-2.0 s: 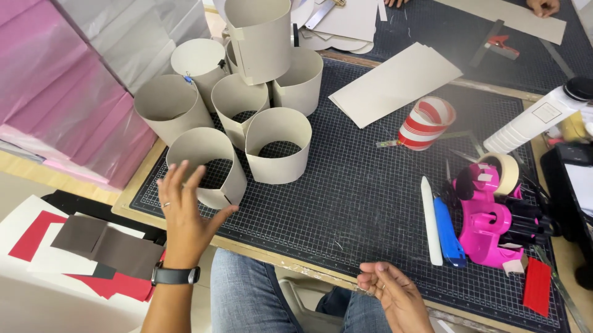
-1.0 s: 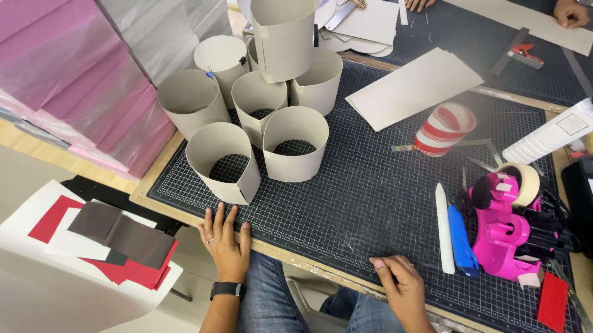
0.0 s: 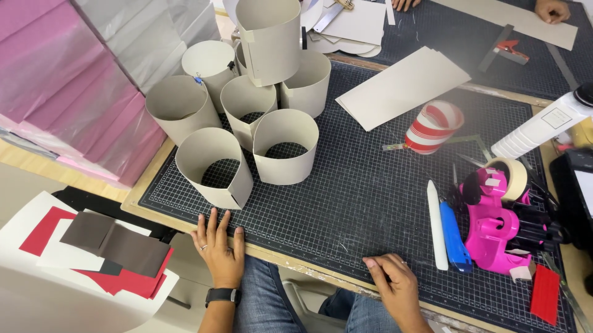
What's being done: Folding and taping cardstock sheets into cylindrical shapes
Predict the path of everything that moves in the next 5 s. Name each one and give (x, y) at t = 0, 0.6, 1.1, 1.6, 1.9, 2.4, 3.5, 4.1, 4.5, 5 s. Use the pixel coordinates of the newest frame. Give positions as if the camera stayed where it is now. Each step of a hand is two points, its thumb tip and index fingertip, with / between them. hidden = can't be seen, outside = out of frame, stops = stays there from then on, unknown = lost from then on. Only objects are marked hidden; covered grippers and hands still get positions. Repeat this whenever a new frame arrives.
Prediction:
grey cardstock cylinder: (214, 168) (214, 168) (214, 168) (214, 168) (214, 168) (214, 168) (214, 168) (253, 215) (325, 244) (325, 244)
left hand: (239, 230)/(230, 214) (239, 229)/(229, 213) (239, 230)/(230, 213) (239, 229)/(230, 213) (239, 229)/(230, 213) (239, 229)/(229, 213) (240, 176)/(224, 157) (231, 241)/(238, 230) (281, 274)/(290, 259) (317, 280)/(318, 258)
right hand: (369, 263)/(363, 258) (369, 264)/(363, 259) (369, 263)/(363, 259) (368, 264)/(362, 259) (368, 263)/(362, 259) (368, 263)/(363, 259) (368, 264)/(362, 260) (359, 267)/(351, 262) (351, 268)/(346, 249) (350, 277)/(341, 264)

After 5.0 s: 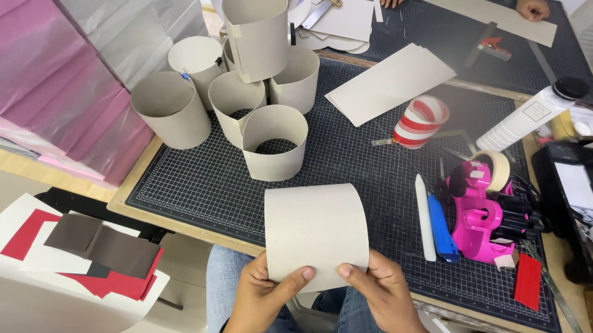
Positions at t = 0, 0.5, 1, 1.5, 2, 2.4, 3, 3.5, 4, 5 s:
grey cardstock cylinder: (317, 237) (318, 234) (323, 234) (323, 239) (327, 240) (324, 240) (326, 241) (225, 212) (192, 164) (192, 170)
left hand: (309, 272)/(310, 250) (315, 276)/(315, 259) (323, 279)/(322, 263) (324, 281)/(324, 262) (329, 281)/(327, 262) (327, 279)/(322, 258) (327, 276)/(323, 253) (251, 243)/(233, 243) (235, 172)/(227, 155) (371, 130)/(348, 85)
right hand: (343, 268)/(334, 256) (349, 271)/(340, 254) (358, 269)/(349, 253) (368, 260)/(352, 258) (356, 271)/(352, 251) (370, 257)/(351, 251) (367, 260)/(350, 244) (401, 243)/(368, 239) (390, 251)/(368, 249) (369, 265)/(370, 264)

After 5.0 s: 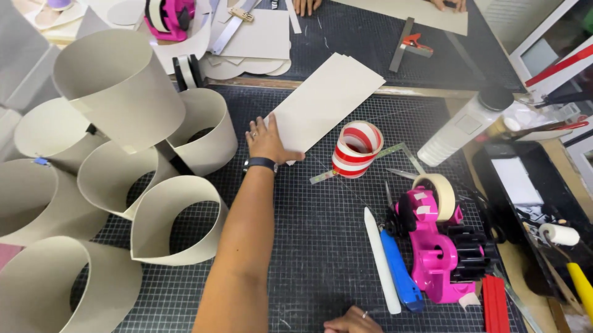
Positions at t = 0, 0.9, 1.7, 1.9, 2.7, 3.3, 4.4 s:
long grey cardstock strip: (321, 105) (285, 126) (285, 249) (283, 248) (266, 285) (267, 289) (270, 290)
red and white striped tube: (357, 150) (357, 150) (355, 145) (353, 148) outside outside outside
left hand: (303, 159)/(269, 113) (283, 185)/(254, 159) outside/(277, 312) outside/(278, 318) outside outside outside
right hand: (323, 331)/(325, 327) (323, 317)/(321, 315) (339, 158)/(385, 135) (337, 160)/(375, 135) outside/(283, 327) outside outside

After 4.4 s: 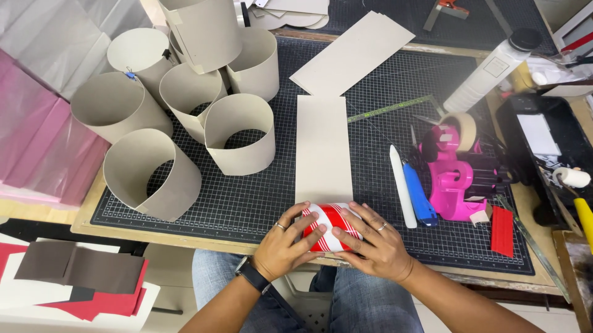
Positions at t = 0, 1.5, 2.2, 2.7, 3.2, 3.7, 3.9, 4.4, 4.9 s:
long grey cardstock strip: (322, 170) (324, 165) (320, 163) (321, 159) (320, 156) (320, 155) (321, 155) (318, 151) (331, 188)
red and white striped tube: (329, 228) (331, 183) (325, 180) (320, 171) hidden hidden hidden hidden hidden
left hand: (325, 253)/(324, 227) (324, 204)/(318, 176) (323, 196)/(317, 173) (325, 174)/(318, 166) (316, 209)/(317, 151) (311, 188)/(313, 143) (308, 185)/(312, 145) (310, 177)/(312, 137) (323, 230)/(325, 183)
right hand: (335, 251)/(335, 229) (335, 200)/(328, 171) (308, 215)/(325, 172) (312, 203)/(323, 159) (314, 197)/(319, 151) (317, 189)/(319, 146) (319, 191)/(320, 130) (327, 183)/(322, 133) (342, 227)/(335, 183)

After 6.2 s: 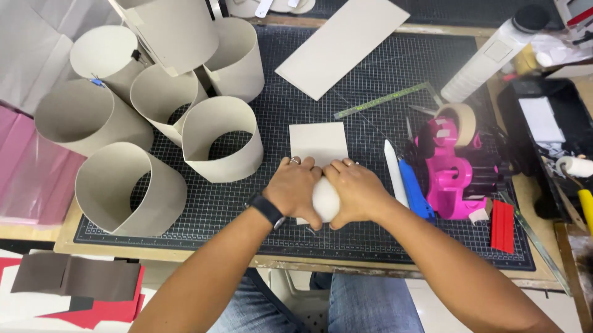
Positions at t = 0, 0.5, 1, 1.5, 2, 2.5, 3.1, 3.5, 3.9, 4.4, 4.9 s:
right hand: (336, 228)/(327, 177) (334, 221)/(324, 171) (338, 232)/(330, 187) (334, 222)/(324, 170) (338, 235)/(331, 189) (334, 225)/(325, 173) (336, 232)/(330, 185) (333, 226)/(326, 173) (337, 234)/(331, 188) (333, 229)/(327, 174) (336, 231)/(329, 181)

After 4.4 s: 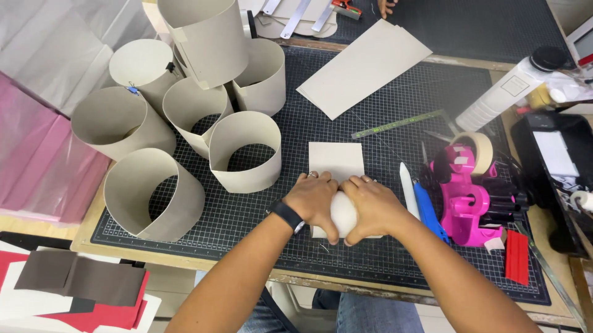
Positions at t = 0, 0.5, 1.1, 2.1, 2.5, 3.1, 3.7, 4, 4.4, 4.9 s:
long grey cardstock strip: (342, 206) (341, 211) (341, 211) (342, 214) (342, 213) (347, 231) (337, 239) (328, 235) (295, 187) (357, 185)
red and white striped tube: hidden hidden hidden hidden hidden (346, 235) (420, 238) (432, 245) (471, 284) (408, 285)
left hand: (336, 244)/(334, 193) (333, 250)/(334, 199) (332, 247)/(334, 198) (331, 254)/(337, 203) (341, 271)/(339, 219) (347, 316)/(343, 314) (320, 312)/(262, 279) (290, 296)/(285, 283) (164, 187)/(153, 180) (372, 109)/(384, 89)
right hand: (348, 248)/(343, 192) (351, 250)/(345, 199) (349, 250)/(345, 198) (349, 252)/(345, 203) (343, 274)/(347, 220) (353, 264)/(343, 205) (400, 256)/(445, 229) (411, 264)/(464, 238) (445, 320)/(530, 283) (395, 319)/(429, 265)

